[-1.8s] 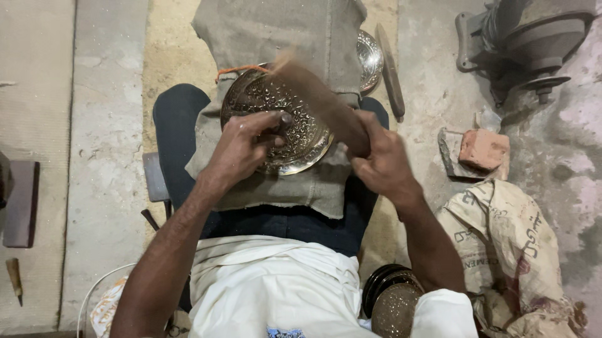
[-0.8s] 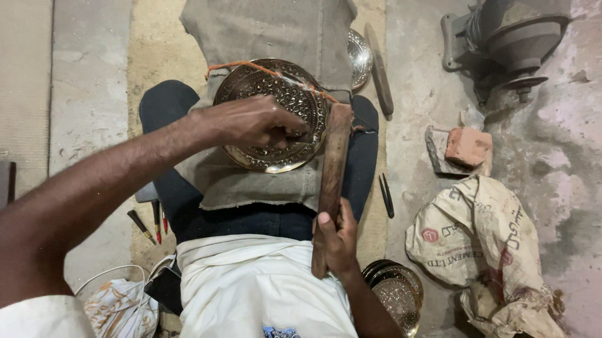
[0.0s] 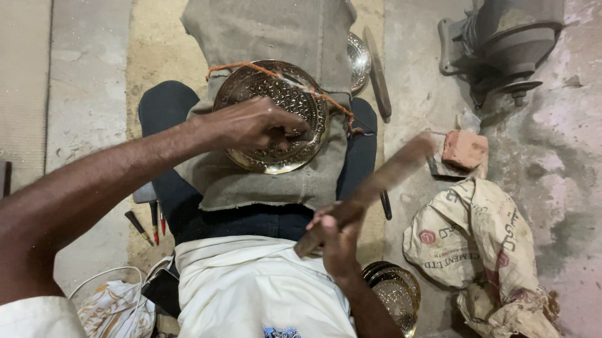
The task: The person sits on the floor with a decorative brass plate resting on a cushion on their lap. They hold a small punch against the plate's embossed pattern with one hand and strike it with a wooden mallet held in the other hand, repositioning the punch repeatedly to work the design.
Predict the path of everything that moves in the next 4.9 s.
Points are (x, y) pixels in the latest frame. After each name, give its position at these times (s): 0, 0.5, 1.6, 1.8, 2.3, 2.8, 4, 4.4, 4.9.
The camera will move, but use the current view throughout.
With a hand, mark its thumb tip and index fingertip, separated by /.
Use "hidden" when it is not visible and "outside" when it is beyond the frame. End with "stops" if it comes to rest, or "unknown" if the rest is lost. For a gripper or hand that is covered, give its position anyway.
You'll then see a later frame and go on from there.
wooden stick mallet: (363, 196) (336, 189) (329, 191) (343, 192) (347, 190) (325, 191) (328, 186) (355, 190) (327, 192)
right hand: (330, 217)/(332, 206) (321, 215)/(324, 210) (314, 216)/(317, 205) (324, 217)/(329, 205) (327, 215)/(333, 200) (313, 218)/(320, 195) (314, 212)/(320, 202) (327, 212)/(331, 195) (318, 216)/(323, 198)

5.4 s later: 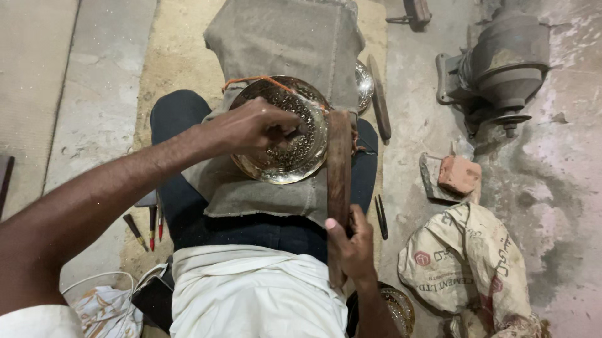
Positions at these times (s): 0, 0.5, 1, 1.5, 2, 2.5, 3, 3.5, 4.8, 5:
wooden stick mallet: (339, 197) (349, 164) (353, 158) (337, 169) (363, 168) (349, 178) (381, 174) (345, 194) (390, 158) (361, 155)
left hand: (292, 135)/(304, 130) (289, 139)/(294, 136) (290, 141)/(290, 140) (289, 134)/(297, 136) (288, 139)/(300, 136) (291, 138)/(303, 134) (291, 135)/(307, 122) (292, 139)/(299, 137) (296, 141)/(314, 131) (291, 136)/(314, 130)
right hand: (329, 220)/(333, 218) (344, 203)/(346, 195) (334, 195)/(360, 176) (333, 204)/(340, 203) (337, 202)/(337, 196) (347, 213)/(350, 206) (355, 215)/(352, 207) (343, 224)/(349, 219) (371, 177)/(384, 175) (377, 173)/(383, 170)

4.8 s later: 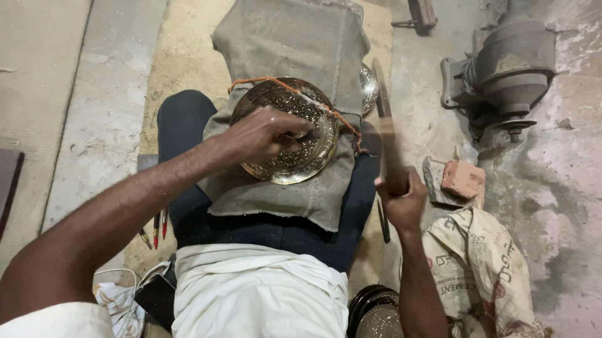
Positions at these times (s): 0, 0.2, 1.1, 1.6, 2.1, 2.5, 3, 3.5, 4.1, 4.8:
wooden stick mallet: (393, 161) (364, 158) (373, 152) (394, 153) (370, 142) (328, 118) (316, 117) (325, 121) (334, 125) (323, 123)
small metal punch: (305, 134) (306, 134) (307, 135) (306, 133) (274, 116) (271, 137) (269, 139) stops
left hand: (299, 143)/(318, 133) (295, 138)/(317, 132) (296, 146)/(313, 134) (301, 145)/(318, 132) (287, 134)/(285, 119) (283, 150)/(280, 135) (268, 150)/(279, 134) (273, 145)/(277, 133) (267, 147)/(277, 135) (273, 149)/(280, 135)
right hand: (374, 180)/(387, 178) (381, 176)/(386, 173) (369, 174)/(374, 164) (368, 173)/(378, 172) (365, 173)/(380, 157) (361, 144)/(358, 111) (341, 144)/(333, 112) (348, 131)/(340, 116) (351, 136)/(350, 120) (345, 135)/(339, 118)

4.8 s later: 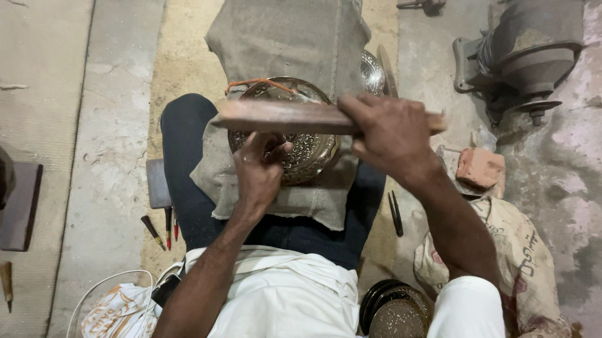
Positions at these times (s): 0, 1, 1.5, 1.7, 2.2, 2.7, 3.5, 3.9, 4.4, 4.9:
wooden stick mallet: (327, 118) (307, 116) (307, 71) (300, 84) (357, 111) (352, 112) (360, 119) (344, 70) (339, 113) (364, 117)
small metal punch: (274, 141) (255, 146) (254, 145) (254, 145) (252, 147) (258, 146) (256, 147) (260, 145) (264, 142) (258, 143)
left hand: (279, 147)/(284, 133) (267, 157)/(261, 143) (268, 153)/(260, 143) (269, 156)/(261, 148) (264, 157)/(265, 145) (261, 158)/(260, 131) (265, 156)/(268, 142) (271, 155)/(266, 143) (263, 154)/(268, 136) (261, 152)/(267, 139)
right hand: (350, 129)/(344, 112) (343, 138)/(334, 104) (342, 126)/(329, 93) (349, 115)/(337, 93) (371, 120)/(366, 110) (374, 123)/(369, 110) (379, 127)/(377, 115) (361, 119)/(353, 98) (371, 130)/(355, 103) (374, 128)/(362, 114)

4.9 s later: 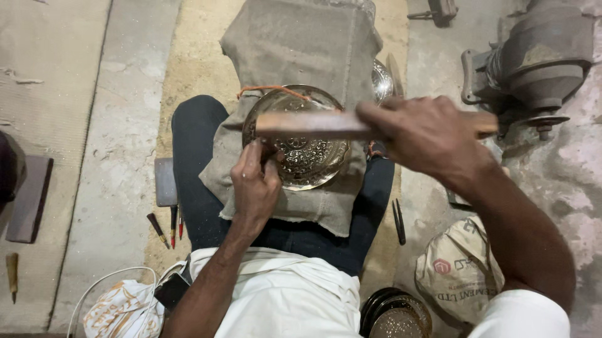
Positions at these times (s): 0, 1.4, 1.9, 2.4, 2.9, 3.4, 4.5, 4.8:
wooden stick mallet: (372, 125) (340, 114) (377, 137) (359, 115) (348, 123) (333, 113) (336, 115) (338, 141)
small metal punch: (265, 146) (272, 145) (269, 149) (277, 136) (284, 132) (285, 133) (286, 133) (282, 136)
left hand: (268, 155)/(274, 142) (276, 155)/(278, 145) (271, 155)/(277, 139) (279, 145)/(281, 132) (282, 148)/(286, 126) (280, 148)/(285, 131) (280, 150)/(284, 131) (283, 149)/(284, 137)
right hand: (381, 136)/(370, 121) (375, 143)/(371, 124) (395, 149)/(388, 141) (386, 149)/(385, 112) (377, 158)/(372, 118) (363, 148)/(350, 113) (346, 154)/(351, 122) (363, 160)/(355, 133)

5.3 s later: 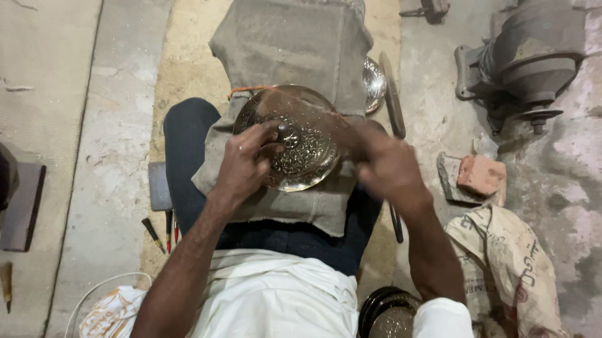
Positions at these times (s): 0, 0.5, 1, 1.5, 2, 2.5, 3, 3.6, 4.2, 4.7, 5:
wooden stick mallet: (329, 127) (348, 130) (369, 115) (343, 132) (334, 135) (350, 128) (355, 133) (336, 185) (361, 191) (352, 197) (350, 195)
small metal punch: (279, 131) (292, 137) (294, 130) (289, 127) (289, 129) (295, 128) (294, 123) (293, 133) (297, 136) stops
left hand: (270, 146)/(282, 125) (281, 145)/(297, 131) (284, 145)/(294, 127) (278, 143)/(296, 125) (285, 142)/(293, 133) (281, 141)/(296, 127) (282, 136)/(297, 121) (280, 143)/(301, 136) (286, 149)/(299, 134) stops
right hand: (365, 163)/(353, 125) (358, 164)/(370, 129) (367, 149)/(373, 124) (360, 169)/(355, 134) (356, 167)/(356, 131) (346, 159)/(358, 130) (356, 178)/(369, 137) (330, 222)/(340, 198) (363, 221)/(357, 208) (353, 228)/(358, 202) (354, 226)/(350, 212)

